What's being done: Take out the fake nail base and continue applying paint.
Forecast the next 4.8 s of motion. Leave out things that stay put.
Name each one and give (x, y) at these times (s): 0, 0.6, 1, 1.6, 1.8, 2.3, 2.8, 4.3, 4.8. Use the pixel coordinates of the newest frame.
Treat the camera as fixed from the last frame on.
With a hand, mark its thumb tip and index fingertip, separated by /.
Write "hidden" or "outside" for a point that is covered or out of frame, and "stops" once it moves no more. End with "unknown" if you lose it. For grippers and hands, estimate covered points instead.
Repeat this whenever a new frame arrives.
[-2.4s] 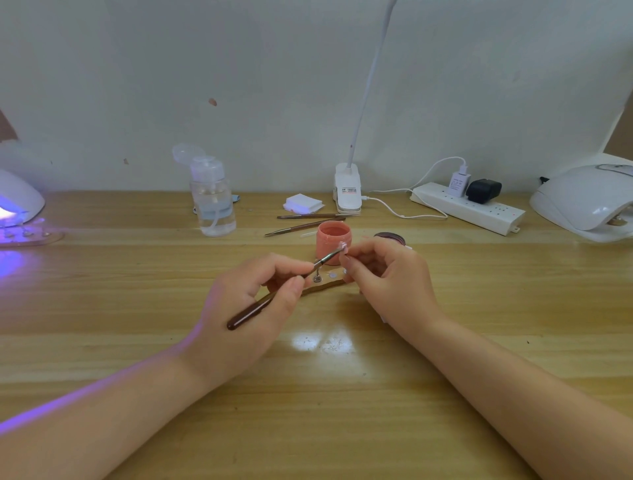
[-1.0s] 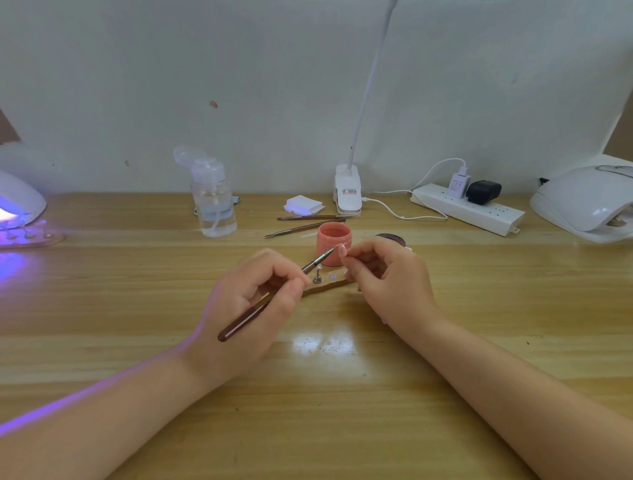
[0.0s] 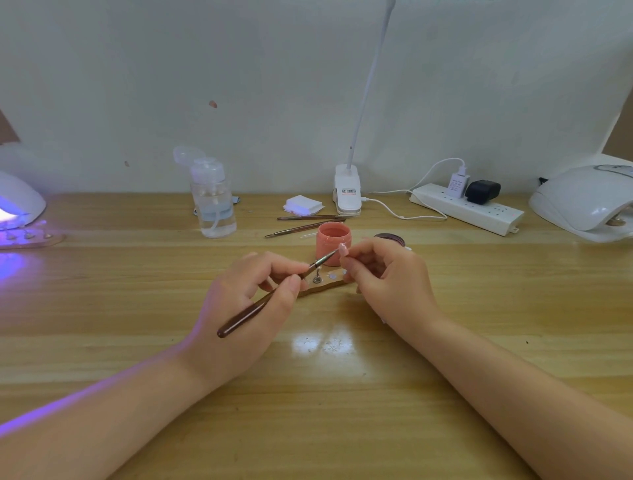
brown-handled nail brush: (278, 293) (280, 296) (274, 292) (274, 291) (277, 285) (274, 286) (277, 291) (257, 262) (269, 264)
fake nail on metal stand: (344, 252) (344, 252) (344, 252) (342, 254) (341, 254) (343, 253) (343, 253) (337, 252) (334, 265)
left hand: (297, 279)/(313, 270) (296, 283)/(313, 276) (291, 279)/(308, 271) (291, 278)/(307, 271) (296, 272)/(310, 264) (291, 271)/(307, 265) (296, 277)/(312, 272) (275, 250)/(281, 232) (283, 258)/(291, 234)
right hand: (341, 254)/(340, 257) (341, 260)/(341, 259) (342, 257)/(342, 256) (342, 258)/(342, 258) (340, 257)/(340, 259) (339, 256)/(339, 258) (339, 258)/(339, 258) (335, 253)/(338, 263) (335, 266)/(335, 273)

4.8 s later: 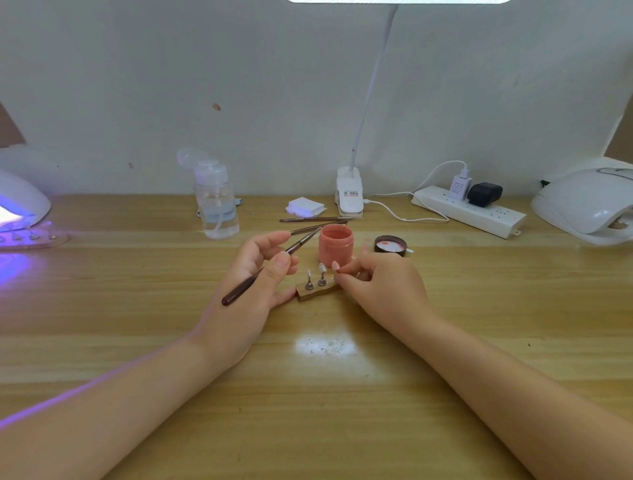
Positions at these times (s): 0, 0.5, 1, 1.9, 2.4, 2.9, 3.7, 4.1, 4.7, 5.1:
brown-handled nail brush: (272, 265) (286, 268) (277, 234) (310, 202) (271, 217) (256, 245) (276, 302) (271, 298) (275, 299) (296, 197)
fake nail on metal stand: (322, 274) (333, 271) (337, 272) (340, 272) (336, 275) (337, 267) stops
left hand: (286, 260)/(294, 236) (301, 261)/(311, 239) (287, 223)/(300, 223) (314, 202)/(315, 206) (277, 218)/(281, 219) (262, 233)/(278, 234) (291, 285)/(310, 282) (288, 280)/(307, 278) (296, 282)/(314, 284) (306, 195)/(311, 209)

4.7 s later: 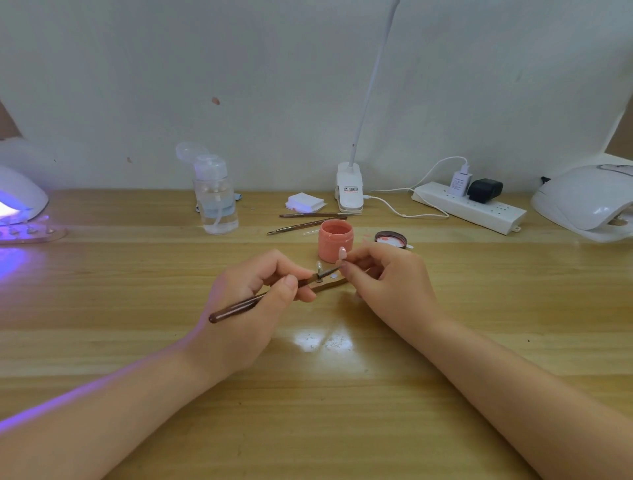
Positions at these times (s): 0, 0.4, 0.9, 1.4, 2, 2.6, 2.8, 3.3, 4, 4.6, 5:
brown-handled nail brush: (275, 293) (296, 191) (333, 194) (270, 202) (258, 210) (285, 284) (287, 286) (283, 298) (280, 293) (279, 292) (298, 186)
left hand: (296, 276)/(314, 278) (306, 189)/(311, 204) (332, 203)/(335, 213) (272, 204)/(282, 203) (256, 201)/(266, 206) (299, 270)/(315, 261) (301, 272)/(315, 268) (302, 280)/(320, 279) (301, 275)/(315, 277) (301, 274)/(315, 277) (310, 183)/(317, 196)

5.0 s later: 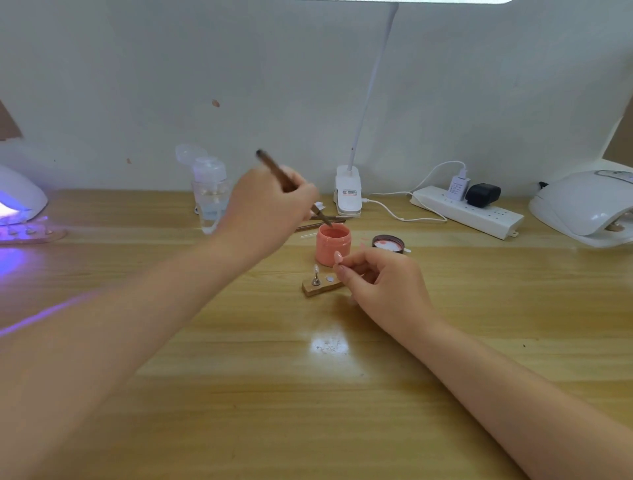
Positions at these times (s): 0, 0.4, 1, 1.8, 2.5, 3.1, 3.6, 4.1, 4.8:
brown-handled nail brush: (296, 190) (331, 196) (270, 202) (278, 265) (280, 283) (271, 287) (277, 279) (277, 295) (273, 285)
left hand: (308, 187)/(315, 200) (328, 204)/(331, 216) (266, 204)/(277, 205) (297, 256)/(307, 246) (298, 270)/(313, 264) (297, 267)/(307, 270) (295, 266)/(310, 263) (304, 279)/(313, 277) (293, 274)/(310, 268)

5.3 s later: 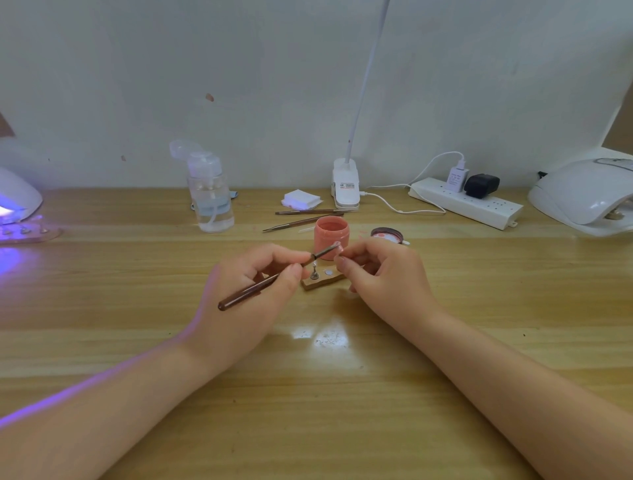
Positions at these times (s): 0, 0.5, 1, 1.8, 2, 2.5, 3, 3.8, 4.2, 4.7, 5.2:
brown-handled nail brush: (279, 275) (270, 260) (288, 284) (271, 244) (276, 246) (296, 249) (284, 205) (322, 194) (275, 192) (254, 208) (270, 276)
fake nail on metal stand: (340, 250) (340, 249) (341, 249) (333, 255) (330, 261) (339, 254) (339, 254) (339, 254) (339, 254) (339, 254) hidden
fake nail on metal stand: (315, 270) (315, 270) (315, 270) (315, 270) (315, 270) (325, 267) (326, 269) (331, 266) (330, 266) (331, 264) (333, 259)
wooden nail stand base: (333, 275) (333, 275) (333, 275) (333, 275) (325, 277) (319, 280) (339, 270) stops
left hand: (297, 267)/(312, 258) (295, 250)/(299, 237) (299, 279)/(314, 269) (275, 232)/(291, 232) (279, 235)/(294, 235) (298, 234)/(316, 239) (299, 198)/(303, 204) (326, 198)/(325, 211) (276, 194)/(281, 195) (260, 202)/(266, 206) (292, 263)/(301, 252)
right hand: (336, 259)/(337, 259) (339, 258)/(339, 260) (341, 257)/(339, 256) (331, 262)/(333, 268) (330, 269)/(326, 273) (326, 271)/(326, 277) (326, 267)/(328, 272) (330, 269)/(333, 272) (331, 270)/(331, 270) (335, 270)/(334, 270) (334, 266)/(334, 263)

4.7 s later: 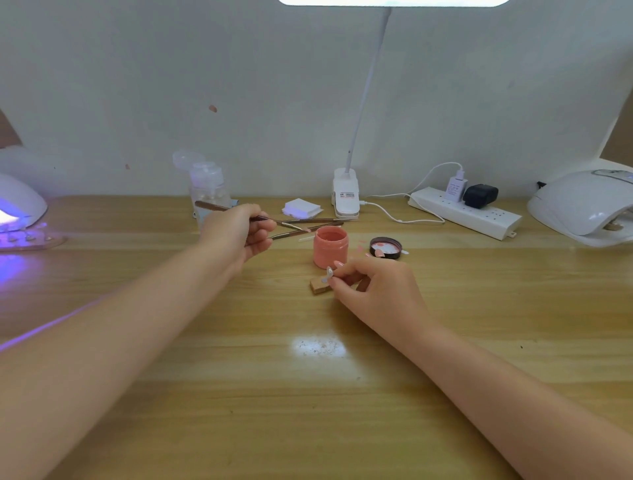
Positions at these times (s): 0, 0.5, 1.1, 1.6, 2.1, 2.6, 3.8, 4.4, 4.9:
brown-handled nail brush: (255, 218) (269, 287) (266, 298) (271, 299) (265, 300) (266, 298) (329, 203) (260, 212) (243, 223)
left hand: (261, 211)/(267, 216) (291, 274)/(300, 264) (286, 281)/(302, 279) (293, 285)/(306, 284) (285, 284)/(300, 285) (291, 281)/(305, 281) (331, 214)/(325, 220) (266, 207)/(265, 211) (254, 211)/(253, 216)

